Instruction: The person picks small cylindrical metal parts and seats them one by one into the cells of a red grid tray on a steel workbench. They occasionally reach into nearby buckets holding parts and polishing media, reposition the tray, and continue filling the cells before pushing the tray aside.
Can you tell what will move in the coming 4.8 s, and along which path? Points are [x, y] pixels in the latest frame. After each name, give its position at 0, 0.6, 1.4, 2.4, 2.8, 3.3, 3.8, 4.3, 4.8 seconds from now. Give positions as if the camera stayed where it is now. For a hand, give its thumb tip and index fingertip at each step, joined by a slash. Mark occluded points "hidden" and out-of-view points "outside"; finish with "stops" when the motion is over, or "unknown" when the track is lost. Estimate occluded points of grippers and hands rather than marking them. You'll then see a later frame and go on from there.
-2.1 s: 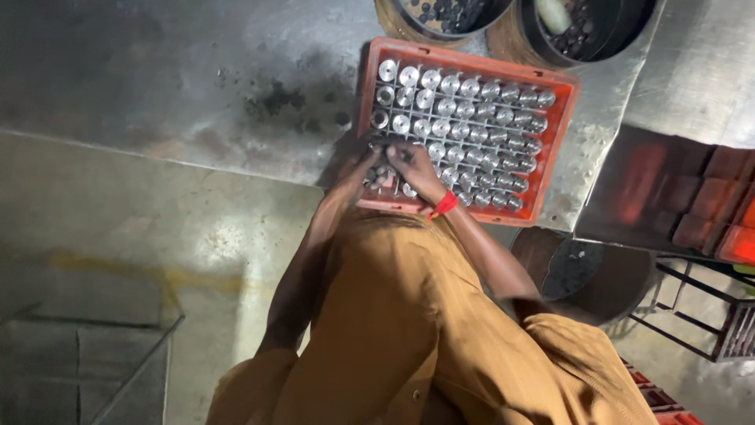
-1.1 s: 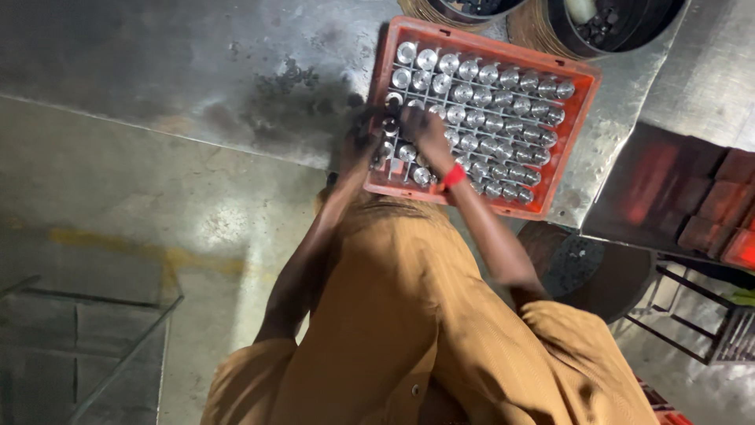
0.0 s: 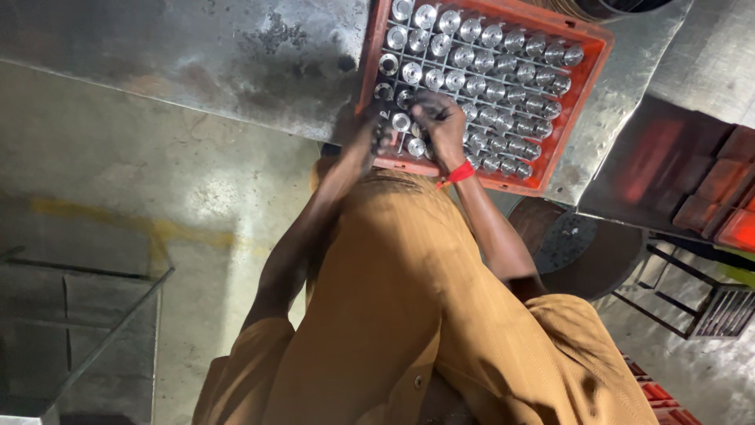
handful of small dark discs: [381, 130] [388, 127] [393, 121] [390, 112] [381, 116] [396, 135] [383, 136] [394, 139] [399, 143]
left hand: [388, 100]/[394, 103] [399, 95]/[399, 89] [408, 89]/[406, 95] [396, 72]/[398, 78] [385, 78]/[390, 88] [405, 114]/[414, 108] [390, 109]/[394, 114] [400, 115]/[407, 118] [408, 119]/[412, 122]
right hand: [409, 111]/[410, 100] [402, 102]/[400, 85] [402, 89]/[399, 79] [403, 67]/[403, 51] [415, 0]/outside [415, 122]/[413, 113] [405, 148]/[409, 145] [433, 147]/[437, 140] [428, 144]/[432, 133]

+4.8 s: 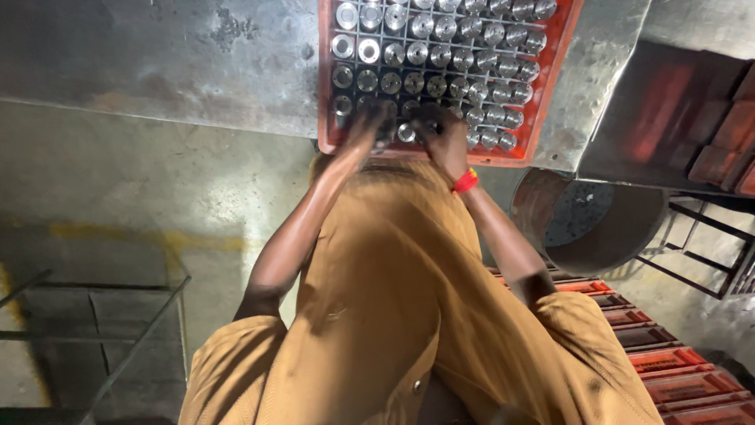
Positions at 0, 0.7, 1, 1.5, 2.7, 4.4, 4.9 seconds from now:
handful of small dark discs: [383, 128] [388, 126] [396, 123] [399, 123] [413, 127] hidden hidden
left hand: [388, 102]/[395, 104] [387, 93]/[390, 96] [412, 98]/[416, 95] [399, 99]/[403, 99] [419, 109]/[425, 108] [422, 124]/[409, 109] [317, 140]/[312, 138]
right hand: [413, 125]/[416, 113] [423, 142]/[421, 136] [430, 128]/[429, 122] [446, 139]/[447, 131] [455, 133]/[453, 128] unknown

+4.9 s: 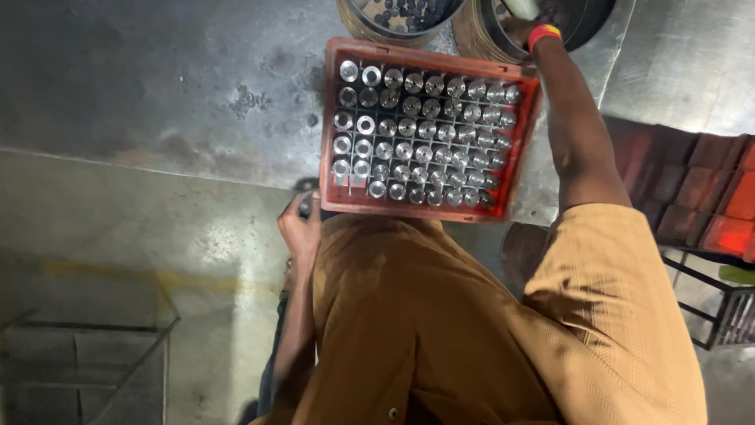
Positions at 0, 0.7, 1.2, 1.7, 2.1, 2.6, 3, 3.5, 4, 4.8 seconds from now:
handful of small dark discs: hidden hidden [381, 174] [377, 169] [365, 174] [378, 173] [365, 169] [364, 159] [372, 160] [358, 165]
left hand: [315, 191]/[311, 189] [340, 174]/[339, 170] [368, 144]/[388, 137] [385, 145]/[388, 143] [361, 153]/[357, 137] [373, 143]/[379, 149] [358, 138]/[370, 141] [356, 130]/[365, 132] [374, 133]/[377, 121] [354, 134]/[364, 131]

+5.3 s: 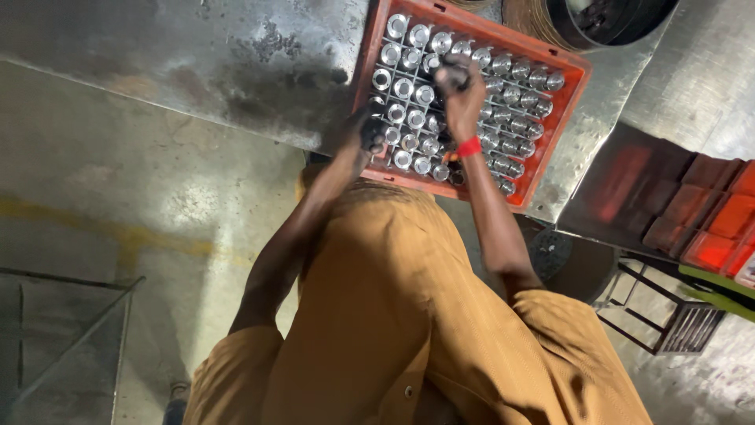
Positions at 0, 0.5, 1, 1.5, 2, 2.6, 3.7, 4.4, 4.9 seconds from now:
handful of small dark discs: [374, 133] [368, 138] [383, 154] [407, 164] [390, 153] [399, 153] [414, 157] [423, 167] hidden
left hand: [375, 103]/[382, 100] [378, 108]/[381, 114] [381, 122]/[392, 128] [423, 137]/[423, 139] [393, 124]/[392, 131] [400, 129]/[409, 131] [418, 133]/[424, 131] [427, 143]/[433, 146] [458, 159]/[455, 138]
right hand: [436, 64]/[445, 50] [441, 34]/[445, 29] [431, 147]/[436, 142] [421, 147]/[421, 138] [427, 147]/[429, 144] [446, 154]/[452, 149] [451, 149]/[453, 142] [470, 159]/[471, 151] [463, 176]/[460, 162]

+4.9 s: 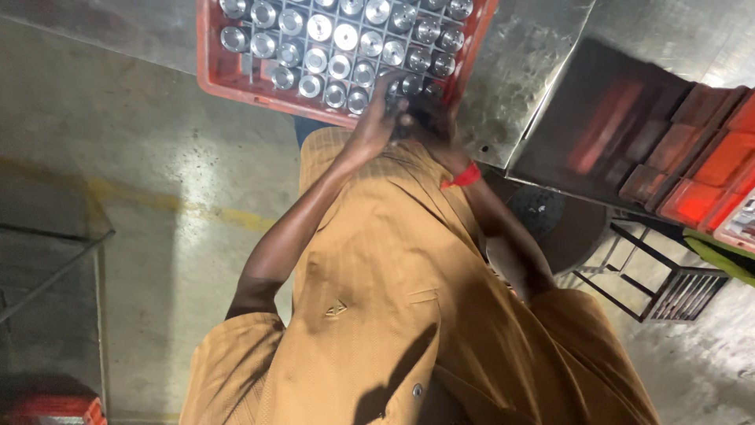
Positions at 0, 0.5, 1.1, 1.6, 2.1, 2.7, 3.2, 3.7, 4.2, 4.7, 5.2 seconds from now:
red grid tray of metal cylinders: [346, 24] [346, 24] [346, 24] [346, 24] [346, 24] [346, 20] outside stops
handful of small dark discs: hidden hidden hidden hidden hidden hidden hidden hidden outside [351, 88] [310, 74]
left hand: [402, 95]/[398, 69] [374, 84]/[379, 79] [410, 89]/[414, 80] [381, 79]/[387, 77] [382, 71]/[388, 70] [368, 71]/[375, 73] [339, 72]/[347, 69] [322, 86]/[328, 83] [332, 68]/[340, 68] [340, 36]/[372, 24] [299, 35]/[308, 47]
right hand: [408, 116]/[407, 99] [428, 126]/[428, 114] [420, 109]/[418, 99] [434, 98]/[433, 82] [448, 101]/[442, 93] [426, 102]/[429, 87] outside outside outside [338, 61]/[344, 55] [359, 43]/[366, 33]

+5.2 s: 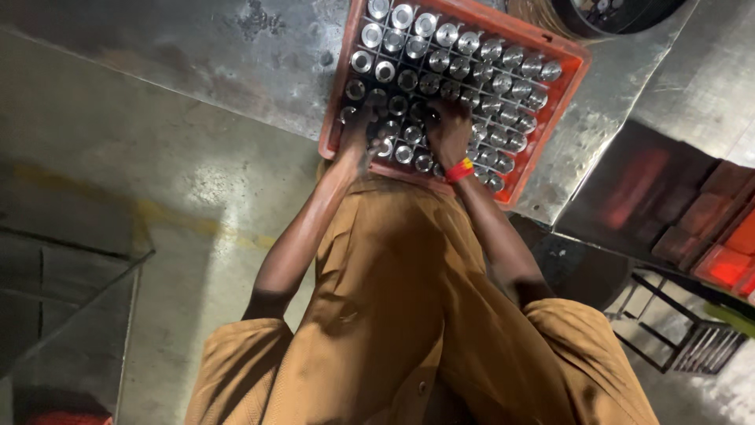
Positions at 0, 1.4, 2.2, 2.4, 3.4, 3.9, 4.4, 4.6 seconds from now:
handful of small dark discs: [377, 130] [402, 128] [387, 118] [398, 120] [411, 144] [393, 131] [395, 134] [389, 129]
left hand: [373, 98]/[378, 107] [402, 86]/[409, 93] [396, 89]/[397, 79] [408, 93]/[407, 76] [422, 103]/[424, 106] [401, 88]/[406, 103] [405, 98]/[409, 110] [396, 93]/[403, 105]
right hand: [422, 107]/[429, 99] [409, 111]/[410, 97] [432, 62]/[437, 56] [410, 94]/[412, 86] [423, 123]/[428, 114] [435, 108]/[444, 101] [448, 94]/[457, 88] [444, 80]/[451, 75]

